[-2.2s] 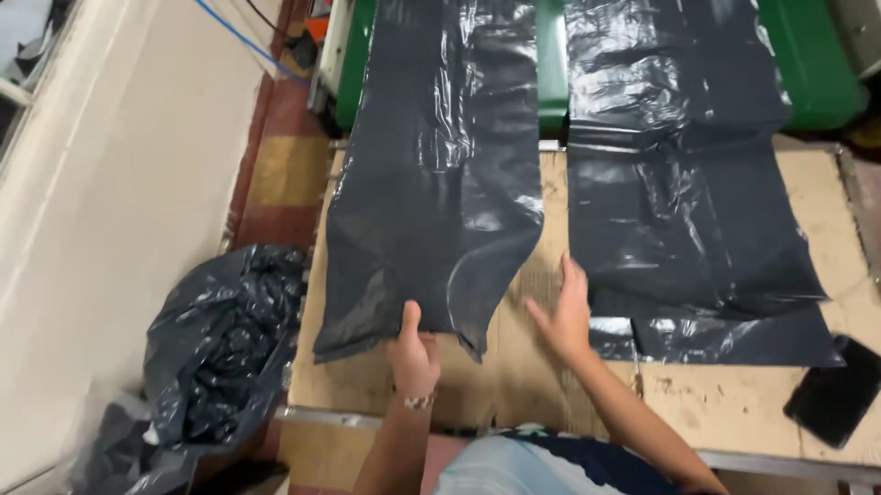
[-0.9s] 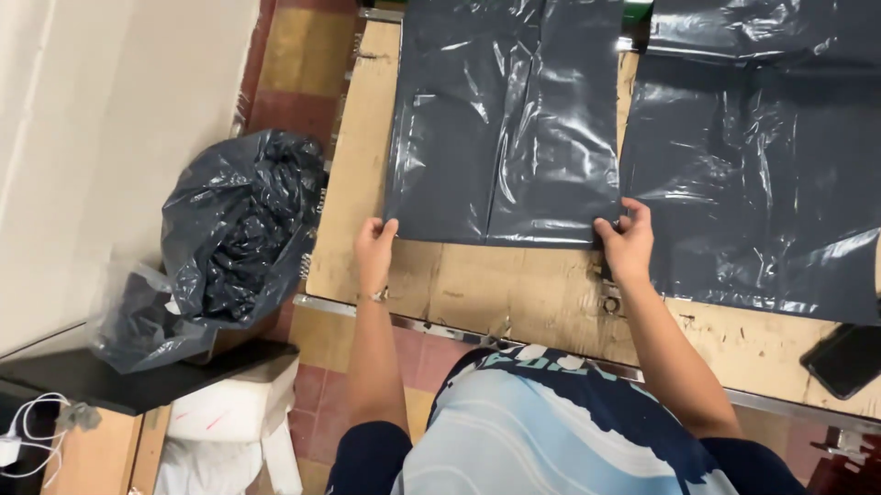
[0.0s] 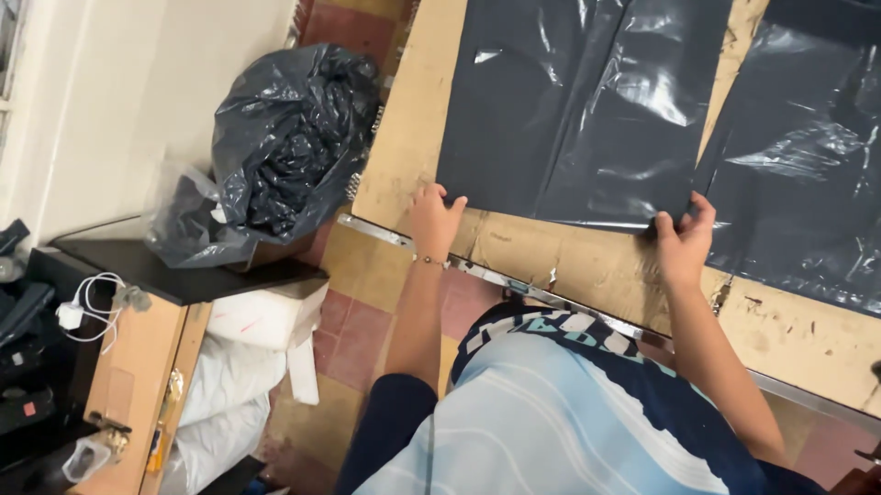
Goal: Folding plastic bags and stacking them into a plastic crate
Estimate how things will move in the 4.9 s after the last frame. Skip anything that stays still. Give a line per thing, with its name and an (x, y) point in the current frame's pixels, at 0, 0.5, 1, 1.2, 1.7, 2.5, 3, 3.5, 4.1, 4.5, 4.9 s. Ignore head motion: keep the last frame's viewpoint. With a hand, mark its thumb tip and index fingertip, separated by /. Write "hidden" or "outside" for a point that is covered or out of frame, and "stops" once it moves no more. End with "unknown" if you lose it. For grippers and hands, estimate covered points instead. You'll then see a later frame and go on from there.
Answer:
dark gray plastic bag: (578, 96) (583, 92) (579, 82) (573, 89) (588, 100) (579, 163) (574, 144) (578, 143) (555, 199) (545, 174) (517, 175)
dark gray plastic bag: (805, 144) (805, 144) (805, 144) (805, 144) (805, 144) (805, 144) (805, 144) (805, 144) (805, 144) (805, 144) outside
left hand: (462, 201)/(444, 197) (446, 199)/(435, 198) (579, 187)/(582, 140) (581, 175)/(580, 137) (508, 37)/(546, 71) (541, 84)/(546, 55) (524, 72)/(515, 54) (520, 166)/(505, 117) (507, 182)/(515, 197) (485, 151)/(477, 144) (669, 222)/(696, 188)
right hand: (662, 212)/(692, 191) (667, 218)/(696, 194) (636, 104)/(662, 66) (682, 24)/outside (712, 17)/(718, 9) (673, 125)/(673, 101) (667, 87)/(678, 71) (627, 108)/(659, 69) (551, 260)/(546, 260) (644, 231)/(638, 226) outside

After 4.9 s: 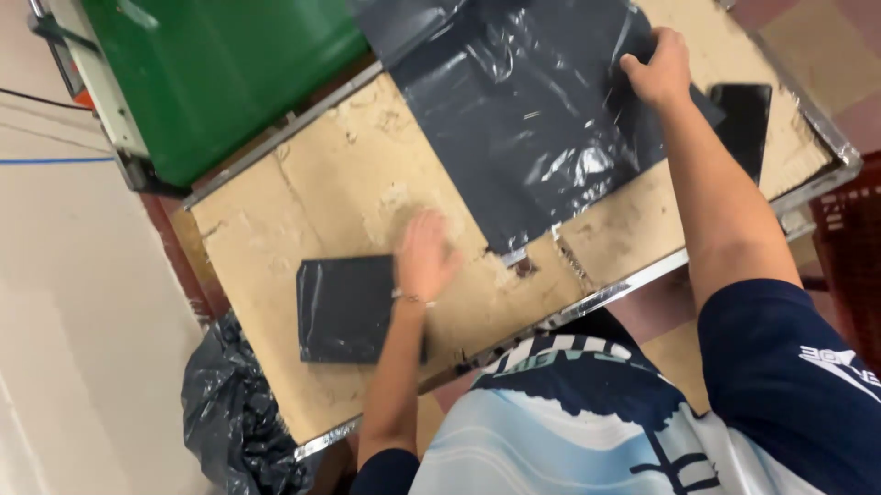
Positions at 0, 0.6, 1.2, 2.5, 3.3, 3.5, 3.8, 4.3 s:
dark gray plastic bag: (523, 96) (531, 44) (531, 57) (495, 139) (502, 125) (534, 178) (537, 196) (551, 193)
left hand: (454, 250)/(441, 218) (477, 222)/(484, 186) (475, 183)/(481, 178) (393, 160)/(380, 166) (474, 157)/(477, 139) (390, 200)/(432, 182) (425, 217)/(416, 211) (533, 205)/(511, 169)
right hand: (624, 54)/(652, 29) (641, 42)/(632, 41) outside (545, 37)/(563, 25) (553, 27)/(557, 17) (614, 121)/(616, 124) (654, 175)/(636, 176) (497, 195)/(492, 160)

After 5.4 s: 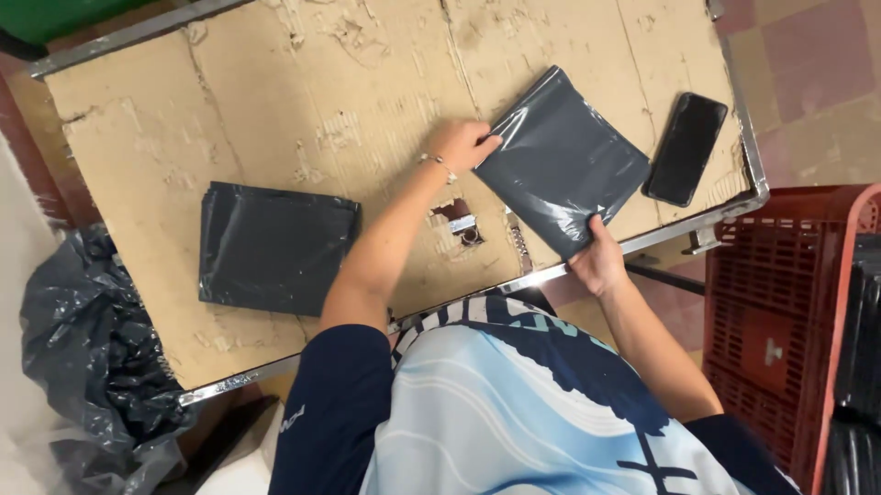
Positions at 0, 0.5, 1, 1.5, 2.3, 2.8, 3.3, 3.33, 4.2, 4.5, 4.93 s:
dark gray plastic bag: (562, 162) (590, 201) (295, 210) (299, 220) (367, 244) outside outside outside outside hidden hidden
left hand: (499, 141)/(480, 146) (523, 212)/(518, 199) (200, 242)/(182, 253) (211, 246)/(175, 241) (405, 287)/(408, 271) (722, 382)/(728, 358) (745, 352)/(747, 336) (740, 349)/(741, 332) (521, 277)/(525, 263) (375, 202)/(380, 194) (231, 104)/(239, 109)
right hand: (595, 212)/(577, 211) (565, 216)/(575, 210) (328, 256)/(327, 246) (322, 288)/(311, 258) (456, 277)/(447, 231) outside outside outside unknown

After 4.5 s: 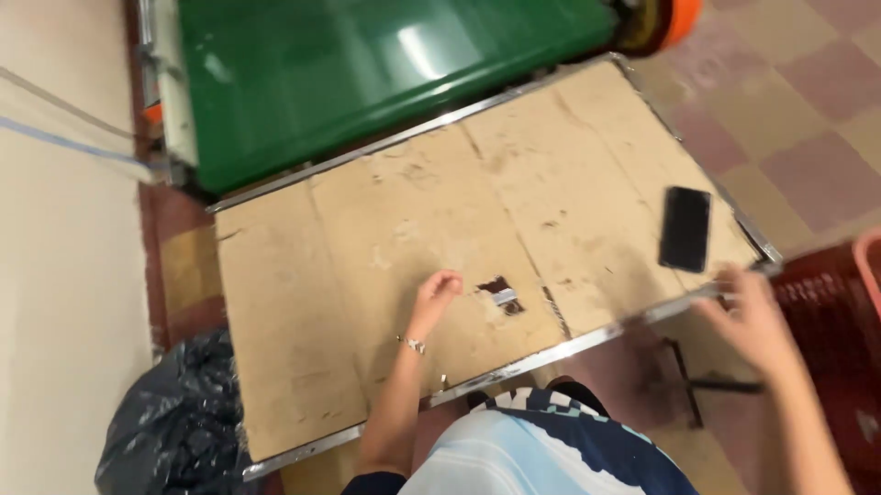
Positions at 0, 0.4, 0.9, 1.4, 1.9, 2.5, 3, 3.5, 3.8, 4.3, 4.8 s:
dark gray plastic bag: hidden hidden (278, 72) (298, 133) (312, 287) (351, 248) (348, 248) (351, 247) (355, 250) (364, 274) (373, 294)
dark gray plastic bag: hidden hidden (453, 20) (502, 90) (537, 148) stops
left hand: (457, 280)/(460, 275) (354, 224)/(357, 228) (309, 177)/(326, 178) (311, 245)/(316, 269) (323, 465)/(284, 459) (296, 326)/(280, 342) (315, 373)/(309, 383) (395, 264)/(367, 239) (388, 258)/(367, 240) (262, 282)/(295, 272) (294, 307)/(275, 301)
right hand: (691, 304)/(702, 276) (515, 187)/(510, 184) (496, 111)/(483, 120) (533, 198)/(533, 204) (421, 301)/(421, 293) (435, 230)/(443, 230) (457, 257)/(467, 256) (383, 168)/(398, 140) (374, 157)/(382, 141) (437, 232)/(432, 228) (480, 294)/(456, 290)

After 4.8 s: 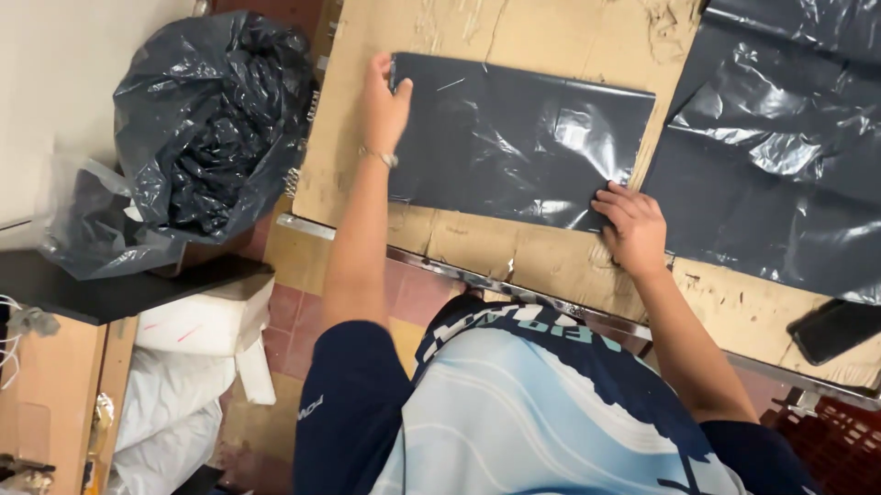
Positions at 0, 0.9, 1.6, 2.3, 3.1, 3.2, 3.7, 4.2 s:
dark gray plastic bag: (512, 143) (547, 183) (463, 155) stops
dark gray plastic bag: (778, 144) (778, 144) (750, 149) (768, 108) (776, 108) (785, 99) (803, 203) (753, 179)
left hand: (410, 84)/(394, 59) (467, 156)/(467, 157) (612, 117)/(619, 91) (717, 133)/(719, 129) (712, 282)/(740, 214) (729, 287)/(740, 222) (682, 340)/(671, 314) outside
right hand: (611, 226)/(593, 205) (549, 244)/(543, 254) outside outside outside outside outside outside

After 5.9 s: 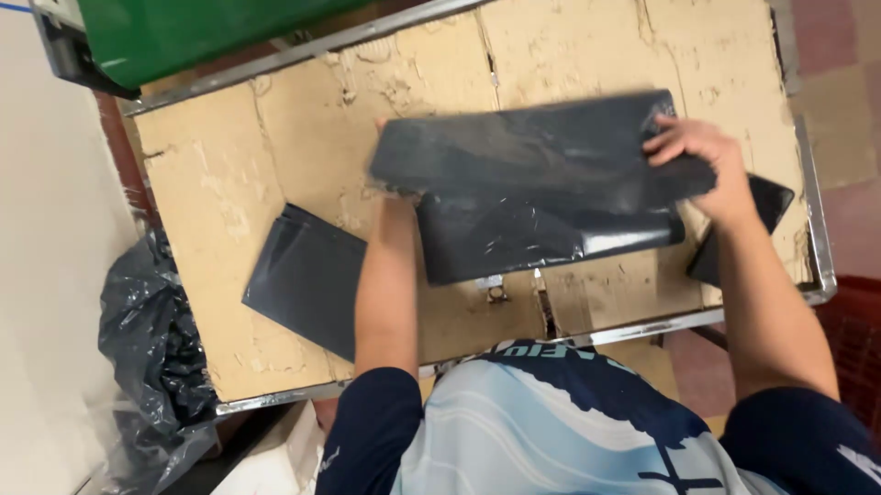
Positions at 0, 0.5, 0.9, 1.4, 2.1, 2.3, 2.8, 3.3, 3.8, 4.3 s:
dark gray plastic bag: (544, 179) (545, 194) (559, 198) (614, 205) (644, 288) (484, 261) (325, 273) (318, 279) (377, 381) outside
left hand: (454, 162)/(445, 151) (437, 193)/(416, 176) (506, 296)/(498, 290) (566, 156)/(556, 175) (544, 295)/(537, 294) (399, 287)/(371, 268) (272, 246)/(256, 250) (283, 246)/(263, 237) (379, 391)/(364, 366) outside
right hand: (655, 167)/(654, 160) (683, 220)/(649, 207) (525, 296)/(516, 257) (635, 264)/(621, 256) (602, 269)/(610, 254) (538, 271)/(544, 244) (365, 293)/(365, 278) (335, 389)/(306, 368) (427, 395)/(423, 333) outside

